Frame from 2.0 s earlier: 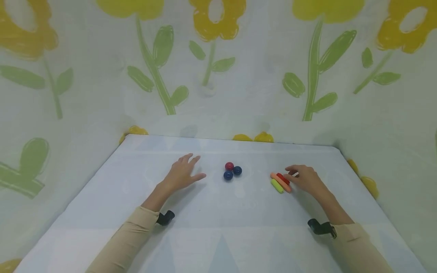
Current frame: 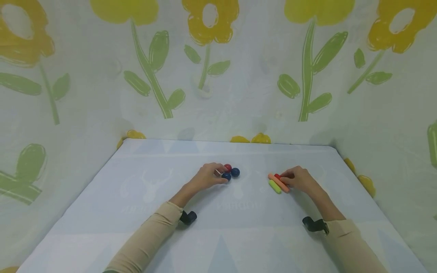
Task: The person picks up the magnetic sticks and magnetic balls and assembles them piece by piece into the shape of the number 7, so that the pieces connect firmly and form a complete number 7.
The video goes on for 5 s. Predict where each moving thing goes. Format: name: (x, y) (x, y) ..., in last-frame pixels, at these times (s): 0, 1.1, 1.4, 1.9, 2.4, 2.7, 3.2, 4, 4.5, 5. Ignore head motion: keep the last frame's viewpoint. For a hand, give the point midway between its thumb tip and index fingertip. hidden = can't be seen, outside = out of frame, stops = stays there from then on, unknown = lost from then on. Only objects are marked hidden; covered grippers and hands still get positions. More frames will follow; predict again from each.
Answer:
red magnetic stick: (279, 177) (279, 177) (279, 177) (279, 177) (277, 177) (277, 177) (277, 176) (276, 170) (270, 167) (266, 169)
right hand: (281, 180) (281, 181) (280, 181) (280, 181) (279, 181) (279, 180) (278, 179) (276, 172) (270, 170) (266, 172)

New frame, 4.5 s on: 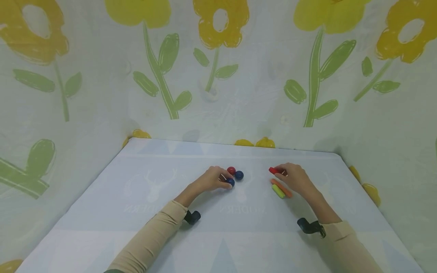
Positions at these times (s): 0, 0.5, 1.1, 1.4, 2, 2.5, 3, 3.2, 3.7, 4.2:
red magnetic stick: (275, 171) (271, 173) (266, 176) (262, 179) (258, 182) (253, 183) (248, 184) (247, 184) (245, 184) (243, 184)
right hand: (275, 174) (270, 176) (265, 179) (261, 181) (256, 185) (251, 186) (247, 187) (246, 186) (243, 187) (241, 187)

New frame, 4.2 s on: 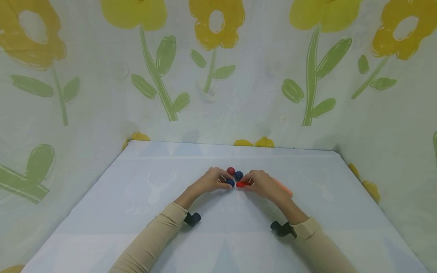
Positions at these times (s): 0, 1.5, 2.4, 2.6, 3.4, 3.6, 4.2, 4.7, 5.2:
right hand: (241, 187) (240, 187) (240, 180) (240, 178) stops

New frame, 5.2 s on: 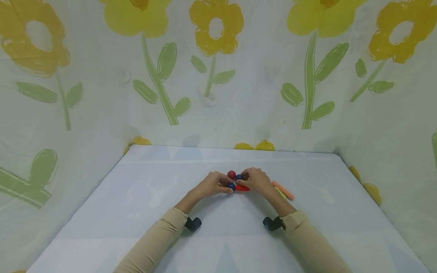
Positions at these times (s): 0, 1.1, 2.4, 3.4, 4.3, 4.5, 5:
dark blue magnetic ball: (240, 177) (245, 178) (250, 182) (254, 186) stops
right hand: (238, 181) (244, 181) (250, 185) (253, 189) stops

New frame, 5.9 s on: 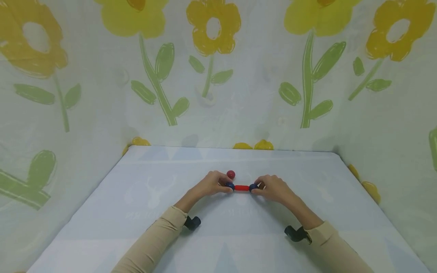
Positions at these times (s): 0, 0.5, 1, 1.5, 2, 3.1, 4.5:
orange magnetic stick: hidden (284, 191) (284, 191) (284, 191) (281, 189) (279, 187) (279, 183)
right hand: (253, 190) (265, 179) (276, 182) (278, 186) (279, 188) (276, 188) (275, 183)

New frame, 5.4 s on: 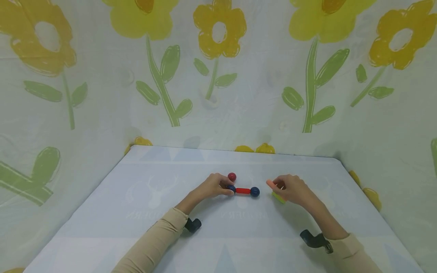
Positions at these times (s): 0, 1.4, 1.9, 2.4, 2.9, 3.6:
orange magnetic stick: (275, 189) (269, 201) (267, 205) (265, 208) (261, 209) (258, 210)
right hand: (271, 189) (265, 199) (263, 201) (261, 204) (258, 205) (255, 205)

